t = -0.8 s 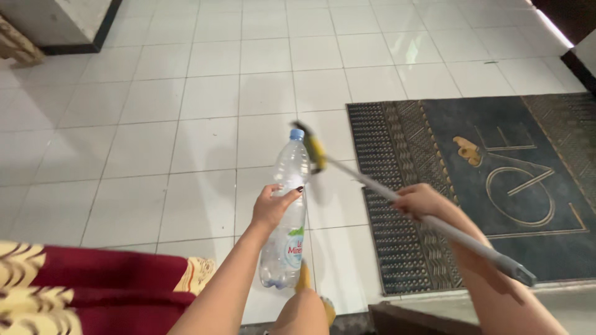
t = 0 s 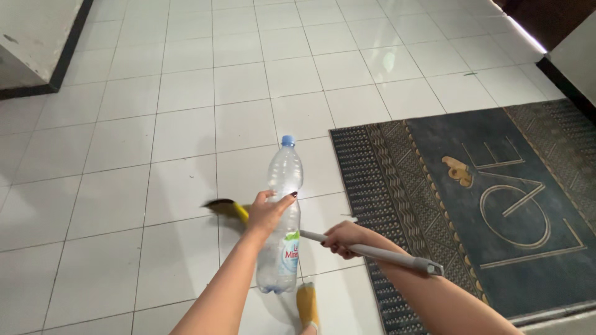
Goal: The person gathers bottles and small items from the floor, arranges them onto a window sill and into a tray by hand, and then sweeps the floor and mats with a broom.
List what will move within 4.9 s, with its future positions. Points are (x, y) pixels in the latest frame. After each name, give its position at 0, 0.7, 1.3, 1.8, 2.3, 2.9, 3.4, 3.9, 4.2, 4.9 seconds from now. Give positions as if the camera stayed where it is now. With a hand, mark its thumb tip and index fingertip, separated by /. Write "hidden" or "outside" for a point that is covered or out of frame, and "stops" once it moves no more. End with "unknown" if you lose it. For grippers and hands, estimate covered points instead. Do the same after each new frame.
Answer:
clear plastic bottle with blue cap: (282, 218) (307, 168) (346, 134) (374, 133) (385, 131) (405, 118) (459, 100) (484, 94) (495, 85) (496, 54)
yellow broom with gray handle: (321, 238) (446, 159) (360, 175) (464, 153) (482, 200) (441, 145) (587, 183) (495, 129) (583, 135) (510, 97)
left hand: (293, 198)/(273, 194) (319, 148)/(297, 150) (358, 114)/(336, 117) (389, 116)/(372, 118) (402, 116)/(386, 116) (424, 102)/(406, 103) (480, 86)/(460, 89) (504, 81)/(482, 83) (517, 71)/(495, 75) (516, 42)/(496, 48)
right hand: (328, 248)/(328, 250) (442, 169)/(448, 165) (364, 175)/(359, 179) (459, 158)/(459, 160) (468, 203)/(477, 207) (446, 152)/(442, 151) (570, 188)/(575, 195) (500, 133)/(491, 136) (581, 137)/(576, 140) (513, 98)/(511, 105)

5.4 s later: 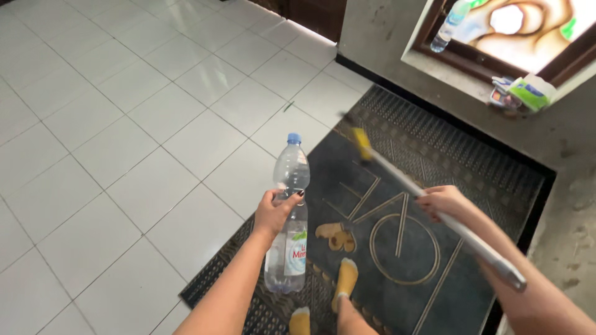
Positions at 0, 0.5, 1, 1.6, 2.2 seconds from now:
clear plastic bottle with blue cap: (289, 216) (308, 175) (323, 145) (311, 106) (332, 82)
yellow broom with gray handle: (419, 194) (378, 193) (398, 139) (384, 148) (417, 89)
left hand: (300, 197)/(286, 193) (318, 156)/(300, 157) (332, 128)/(315, 130) (323, 90)/(306, 94) (343, 66)/(327, 71)
right hand: (418, 202)/(418, 200) (374, 195)/(379, 199) (401, 144)/(397, 142) (380, 151)/(385, 154) (415, 92)/(414, 96)

